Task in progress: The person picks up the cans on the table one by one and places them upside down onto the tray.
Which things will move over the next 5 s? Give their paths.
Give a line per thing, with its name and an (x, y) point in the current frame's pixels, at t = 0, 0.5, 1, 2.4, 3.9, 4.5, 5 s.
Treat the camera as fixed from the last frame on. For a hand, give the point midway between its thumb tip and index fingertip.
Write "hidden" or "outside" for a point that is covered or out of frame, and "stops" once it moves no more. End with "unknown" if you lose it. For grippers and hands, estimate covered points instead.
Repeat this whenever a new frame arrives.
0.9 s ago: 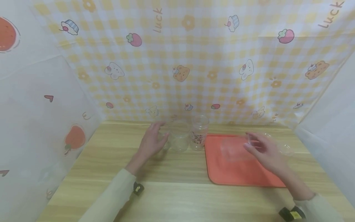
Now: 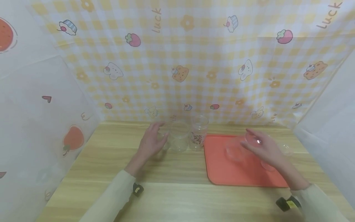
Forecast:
wide clear plastic can: (243, 148) (244, 144) (242, 141) stops
slim clear plastic can: (164, 134) (164, 134) (164, 134) (164, 134) (163, 136) (160, 136) (158, 139)
right hand: (243, 136) (243, 132) (240, 130) (234, 130) (237, 136) (239, 139) (241, 141)

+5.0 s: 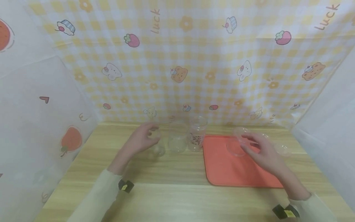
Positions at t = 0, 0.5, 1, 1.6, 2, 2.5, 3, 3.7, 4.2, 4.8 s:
slim clear plastic can: (157, 140) (156, 142) (155, 146) (155, 147) (157, 150) (159, 151) (162, 151) (166, 150) (169, 149) (172, 150)
left hand: (157, 133) (155, 135) (154, 136) (153, 138) (154, 140) (156, 141) (157, 141) (160, 141) (162, 141) (163, 143)

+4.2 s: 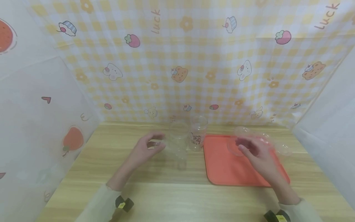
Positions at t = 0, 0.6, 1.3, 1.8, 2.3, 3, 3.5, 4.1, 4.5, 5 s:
slim clear plastic can: (170, 149) (173, 149) (174, 149) (177, 149) (178, 148) (182, 148) (185, 148) (188, 148) (191, 147) (193, 147)
left hand: (162, 141) (164, 142) (165, 142) (167, 143) (167, 142) (171, 141) (173, 141) (175, 141) (177, 141) (179, 142)
right hand: (237, 144) (235, 143) (234, 143) (231, 143) (229, 143) (225, 143) (222, 143) (218, 144) (216, 144) (213, 143)

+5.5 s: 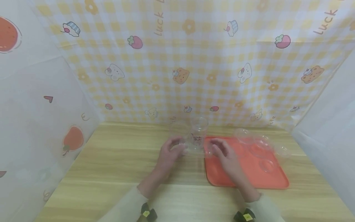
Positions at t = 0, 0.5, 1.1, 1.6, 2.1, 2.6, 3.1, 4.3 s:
slim clear plastic can: (196, 148) (196, 148) (197, 148) (204, 149) (213, 148) (218, 147) (219, 148) (225, 147)
left hand: (183, 143) (182, 143) (183, 144) (183, 145) (180, 141) (176, 134) (177, 128) (178, 130)
right hand: (210, 144) (207, 147) (209, 148) (216, 148) (226, 146) (231, 147) (231, 146) (237, 147)

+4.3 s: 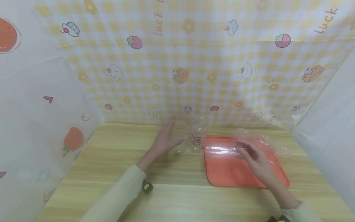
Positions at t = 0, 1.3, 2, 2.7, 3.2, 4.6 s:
slim clear plastic can: (225, 147) (231, 148) (235, 150) (242, 151) (247, 153) (256, 158)
right hand: (237, 147) (245, 148) (247, 148) (253, 148) (256, 148) (255, 152)

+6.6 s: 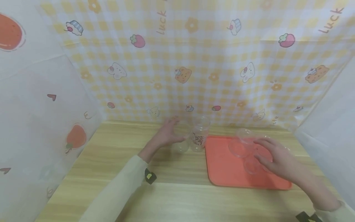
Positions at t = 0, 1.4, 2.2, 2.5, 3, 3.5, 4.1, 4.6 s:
wide clear plastic can: (180, 136) (174, 137) (172, 141) (171, 141) (170, 145) (172, 148) (174, 150) (175, 150)
left hand: (181, 130) (173, 130) (169, 133) (169, 134) (167, 137) (167, 138) stops
right hand: (253, 150) (252, 149) (249, 152) (249, 148) (246, 149) (246, 151) (243, 154) (237, 155)

